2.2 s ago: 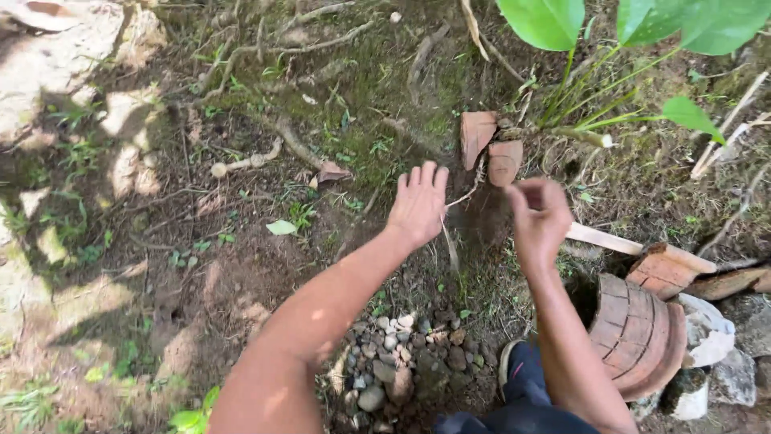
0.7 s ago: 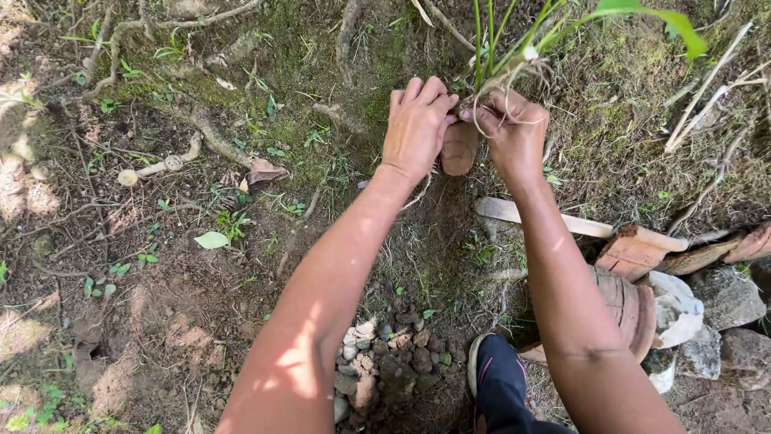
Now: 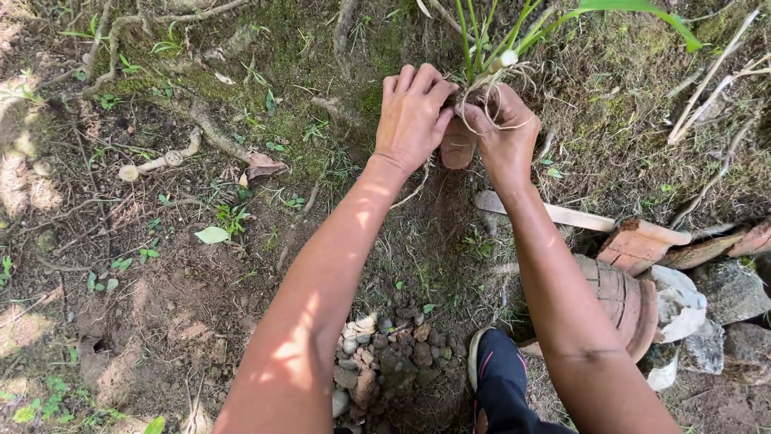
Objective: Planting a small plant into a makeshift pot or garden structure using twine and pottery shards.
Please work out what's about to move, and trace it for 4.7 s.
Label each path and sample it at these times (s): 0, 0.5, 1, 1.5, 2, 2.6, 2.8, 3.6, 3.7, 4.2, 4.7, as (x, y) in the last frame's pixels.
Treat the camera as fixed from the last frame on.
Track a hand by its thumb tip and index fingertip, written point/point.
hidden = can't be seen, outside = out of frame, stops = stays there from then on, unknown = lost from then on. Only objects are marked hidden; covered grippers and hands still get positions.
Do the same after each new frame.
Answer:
small green leafy plant with bare roots: (500, 43) (502, 19) stops
small rounded terracotta shard: (457, 145) (457, 145) (457, 145) (462, 141) (455, 132) (450, 136) (447, 135) (447, 131) stops
curved reddish terracotta shard: (754, 237) (754, 237) (754, 237) (754, 237) (754, 237) (754, 237) (754, 237) (754, 237) (754, 237) (754, 237) outside
left hand: (451, 113)/(452, 88) (459, 109)/(455, 93) (455, 109)/(451, 91) (456, 109)/(452, 93) (449, 97)/(442, 80) (453, 112)/(444, 75) (452, 112)/(443, 75) (449, 110)/(444, 74) stops
right hand: (465, 107)/(469, 96) (476, 175)/(481, 161) (477, 178)/(479, 163) (473, 165)/(478, 141) (502, 160)/(506, 138) (461, 149)/(461, 117) (459, 153)/(459, 121) (456, 153)/(458, 118) (456, 153)/(459, 118) (475, 148)/(485, 111) (735, 218)/outside

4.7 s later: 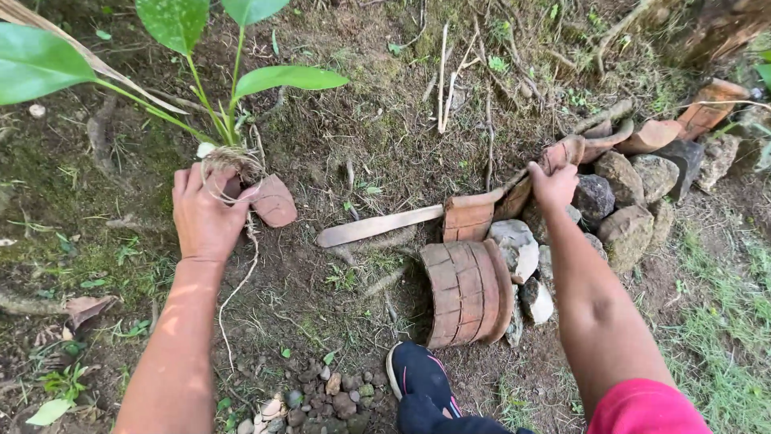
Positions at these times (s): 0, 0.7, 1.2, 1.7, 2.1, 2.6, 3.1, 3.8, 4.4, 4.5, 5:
small green leafy plant with bare roots: (219, 121) (219, 121) (219, 121) (219, 121) (219, 121) (219, 121) (219, 121) (219, 121) (219, 121) (219, 121) (241, 162)
dark brown triangular pottery shard: (516, 197) (522, 201) (511, 138) (282, 213) (271, 214) (270, 218) (260, 219) (253, 232) (240, 232) stops
curved reddish terracotta shard: (563, 153) (567, 180) stops
left hand: (254, 193)/(233, 174) (260, 195)/(240, 173) (261, 203)/(239, 177) (256, 205)/(237, 177) (254, 202)/(239, 178) (236, 196)/(242, 178) (235, 197)/(242, 178) (236, 193)/(247, 181) (256, 214)/(246, 179) stops
right hand: (532, 165)/(565, 163) (559, 186)/(553, 172) (543, 136)/(545, 133) (323, 211)/(331, 216) (308, 212)/(307, 211) (297, 219)/(310, 194) (280, 218)/(302, 170) (296, 220)/(296, 215) (269, 224)/(284, 189) (269, 226)/(280, 190) (263, 215)/(277, 180)

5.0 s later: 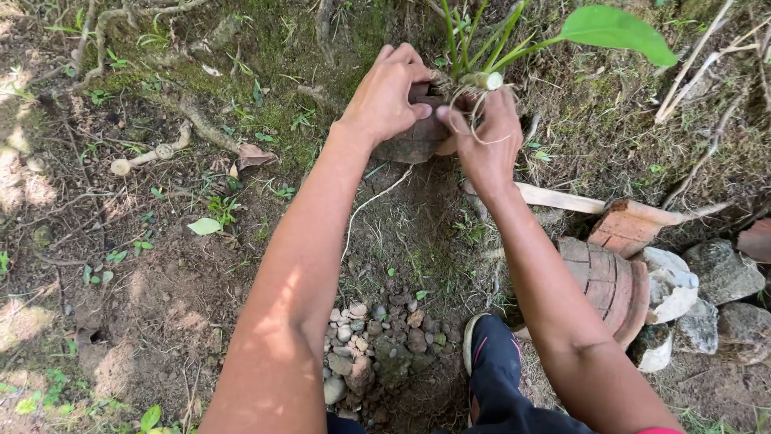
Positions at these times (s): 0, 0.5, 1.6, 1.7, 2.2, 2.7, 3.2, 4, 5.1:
small green leafy plant with bare roots: (484, 51) (460, 27) (465, 22) (466, 21) (463, 18) (456, 19) (458, 26) stops
dark brown triangular pottery shard: (416, 133) (424, 132) (428, 146) (428, 146) (411, 170) (435, 156) (449, 123) (445, 121) (438, 125)
left hand: (425, 117)/(431, 79) (431, 121)/(424, 78) (441, 87)/(435, 55) (443, 85)/(436, 59) (437, 80)/(434, 73) (439, 74)/(436, 70) (442, 74)/(438, 70) (442, 72)/(434, 68) (440, 76)/(436, 58)
right hand: (435, 122)/(470, 89) (443, 90)/(452, 73) (447, 85)/(454, 65) (447, 84)/(455, 67) (414, 202)/(416, 138) (444, 186)/(455, 128) (445, 156)/(470, 94) (429, 153)/(467, 101) (444, 132)/(467, 95)

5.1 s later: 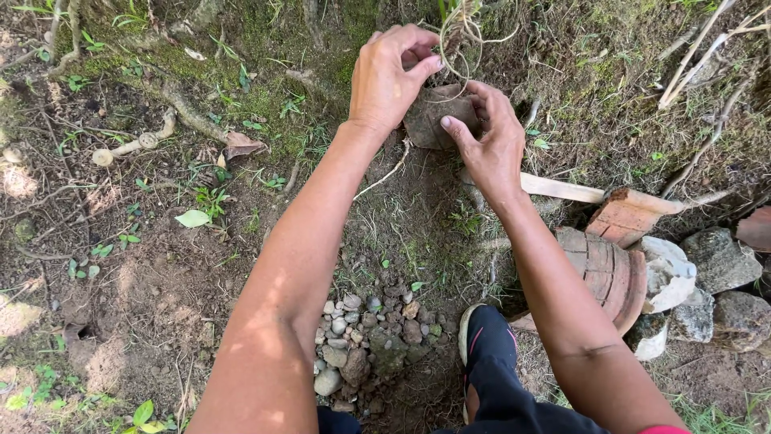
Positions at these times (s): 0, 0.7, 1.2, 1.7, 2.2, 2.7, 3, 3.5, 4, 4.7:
small green leafy plant with bare roots: (460, 12) outside stops
dark brown triangular pottery shard: (438, 117) (436, 120) (427, 142) stops
left hand: (440, 63)/(437, 44) (433, 66)/(428, 43) (380, 37)/(385, 24) (311, 48)/(313, 23) (292, 111)/(248, 73) (326, 131)/(283, 90) (378, 146)/(337, 93) (371, 143)/(342, 89) (358, 126)/(342, 74) (358, 133)/(338, 77)
right hand: (444, 123)/(470, 84) (448, 120)/(473, 82) (466, 113)/(492, 76) (508, 117)/(525, 93) (402, 214)/(408, 183) (391, 216)/(391, 182) (387, 203)/(386, 165) (536, 119)/(548, 87) (528, 124)/(547, 84) (505, 144)/(540, 86)

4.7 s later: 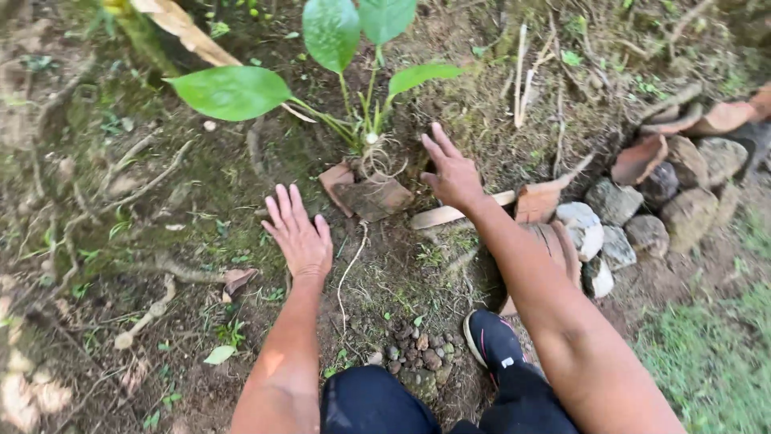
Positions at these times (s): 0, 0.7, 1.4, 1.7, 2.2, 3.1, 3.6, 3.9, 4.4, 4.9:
flat wooden stick: (459, 211) (459, 211) (459, 211) (459, 211) (459, 211) (459, 211) (459, 211) (459, 211) (474, 198) (547, 136)
long straight pale twig: (520, 75) (520, 75) (520, 75) (520, 75) (520, 75) (520, 75) (507, 89) (533, 88) (553, 89) (553, 89)
bent pale twig: (531, 74) (531, 74) (531, 74) (531, 74) (531, 74) (531, 74) (532, 90) (574, 98) (658, 67) (658, 67)
left hand: (320, 215)/(292, 184) (315, 213)/(283, 183) (310, 214)/(279, 184) (309, 216)/(278, 184) (304, 224)/(277, 193) (435, 157)/(434, 128) (428, 169)/(415, 133) (420, 171)/(412, 135) stops
right hand: (425, 177)/(425, 134) (445, 175)/(420, 133) (443, 177)/(415, 135) (441, 181)/(415, 137) (427, 194)/(411, 147) (430, 193)/(412, 171) (484, 107)/(500, 105) (469, 157)/(480, 154) (466, 198)/(459, 197) (543, 170)/(546, 179)

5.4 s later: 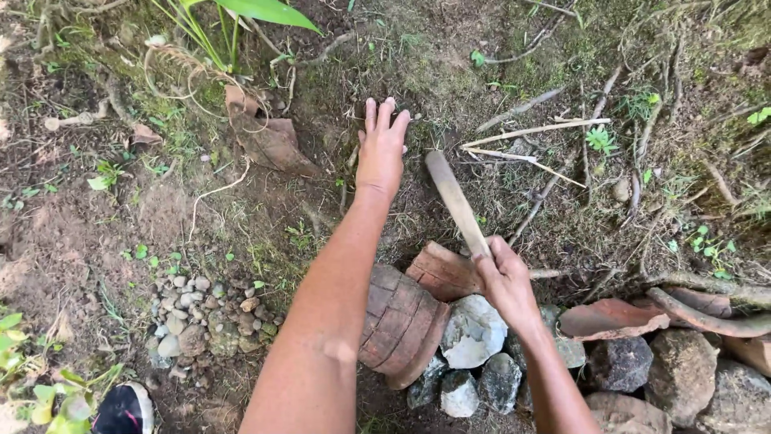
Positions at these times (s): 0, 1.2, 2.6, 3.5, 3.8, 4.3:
flat wooden stick: (460, 211) (489, 200) (533, 222) (548, 206) (556, 207) (562, 203)
long straight pale twig: (534, 130) (534, 130) (534, 130) (534, 130) (534, 130) (630, 98)
bent pale twig: (530, 159) (530, 159) (530, 159) (571, 178) (605, 178) (636, 111)
left hand: (395, 149)/(406, 116) (404, 150)/(412, 118) (435, 127)/(437, 109) (506, 148)/(518, 125) (502, 153)/(513, 132) (497, 148)/(494, 140)
right hand: (479, 253)/(477, 263) (491, 243)/(478, 256) (538, 260)/(543, 270) (548, 254)/(542, 270) (550, 251)/(546, 270) (554, 246)/(553, 264)

